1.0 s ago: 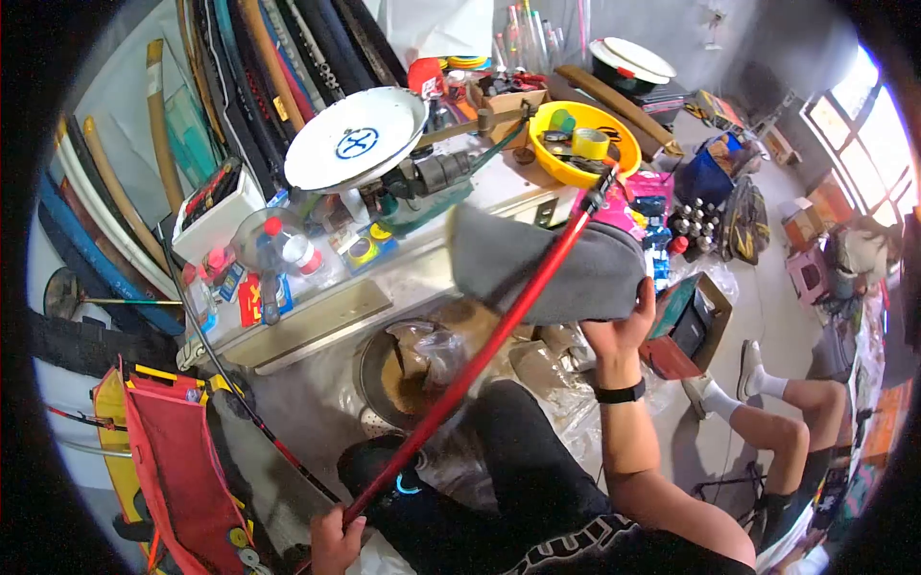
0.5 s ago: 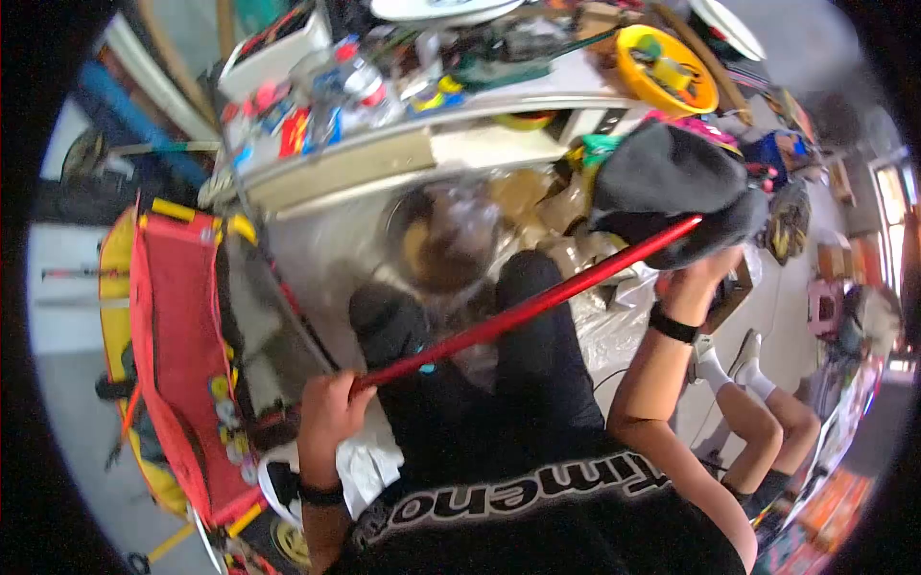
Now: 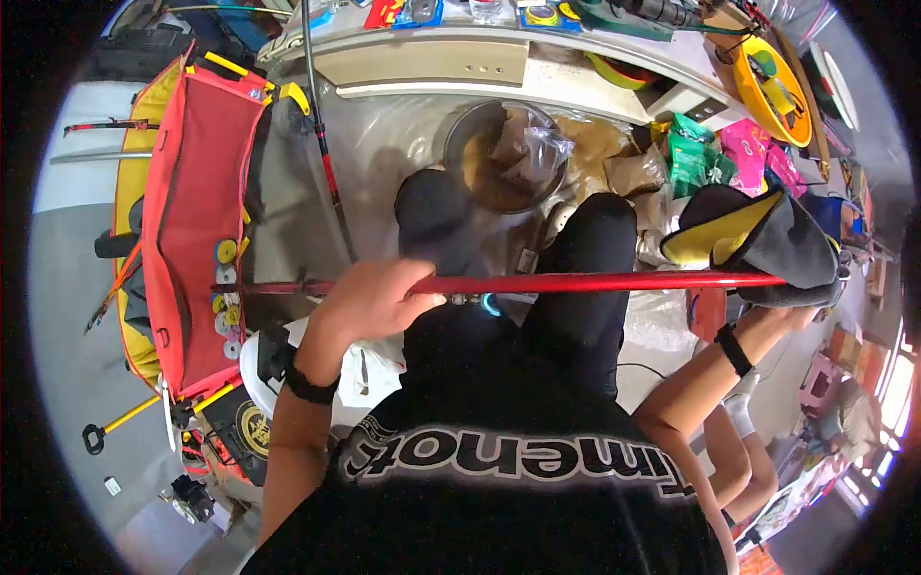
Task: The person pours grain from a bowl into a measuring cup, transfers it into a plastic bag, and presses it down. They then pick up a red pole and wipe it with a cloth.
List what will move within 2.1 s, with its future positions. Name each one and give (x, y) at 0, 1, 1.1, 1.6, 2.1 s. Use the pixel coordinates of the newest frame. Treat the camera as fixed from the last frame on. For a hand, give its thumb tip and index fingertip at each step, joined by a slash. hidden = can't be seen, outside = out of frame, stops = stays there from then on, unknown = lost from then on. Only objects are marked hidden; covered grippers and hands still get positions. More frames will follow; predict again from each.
red fishing pole: (525, 283) (478, 225) (500, 223) (491, 245) (523, 254)
gray and yellow cloth: (760, 244) (747, 237) (746, 239) (734, 238) (760, 239)
left hand: (440, 297)/(416, 286) (376, 246)/(392, 205) (345, 249)/(357, 205) (320, 246)/(312, 247) (345, 257)/(336, 259)
right hand: (833, 288)/(828, 257) (806, 252)/(800, 232) (800, 254)/(796, 235) (787, 262)/(797, 242) (810, 255)/(808, 236)

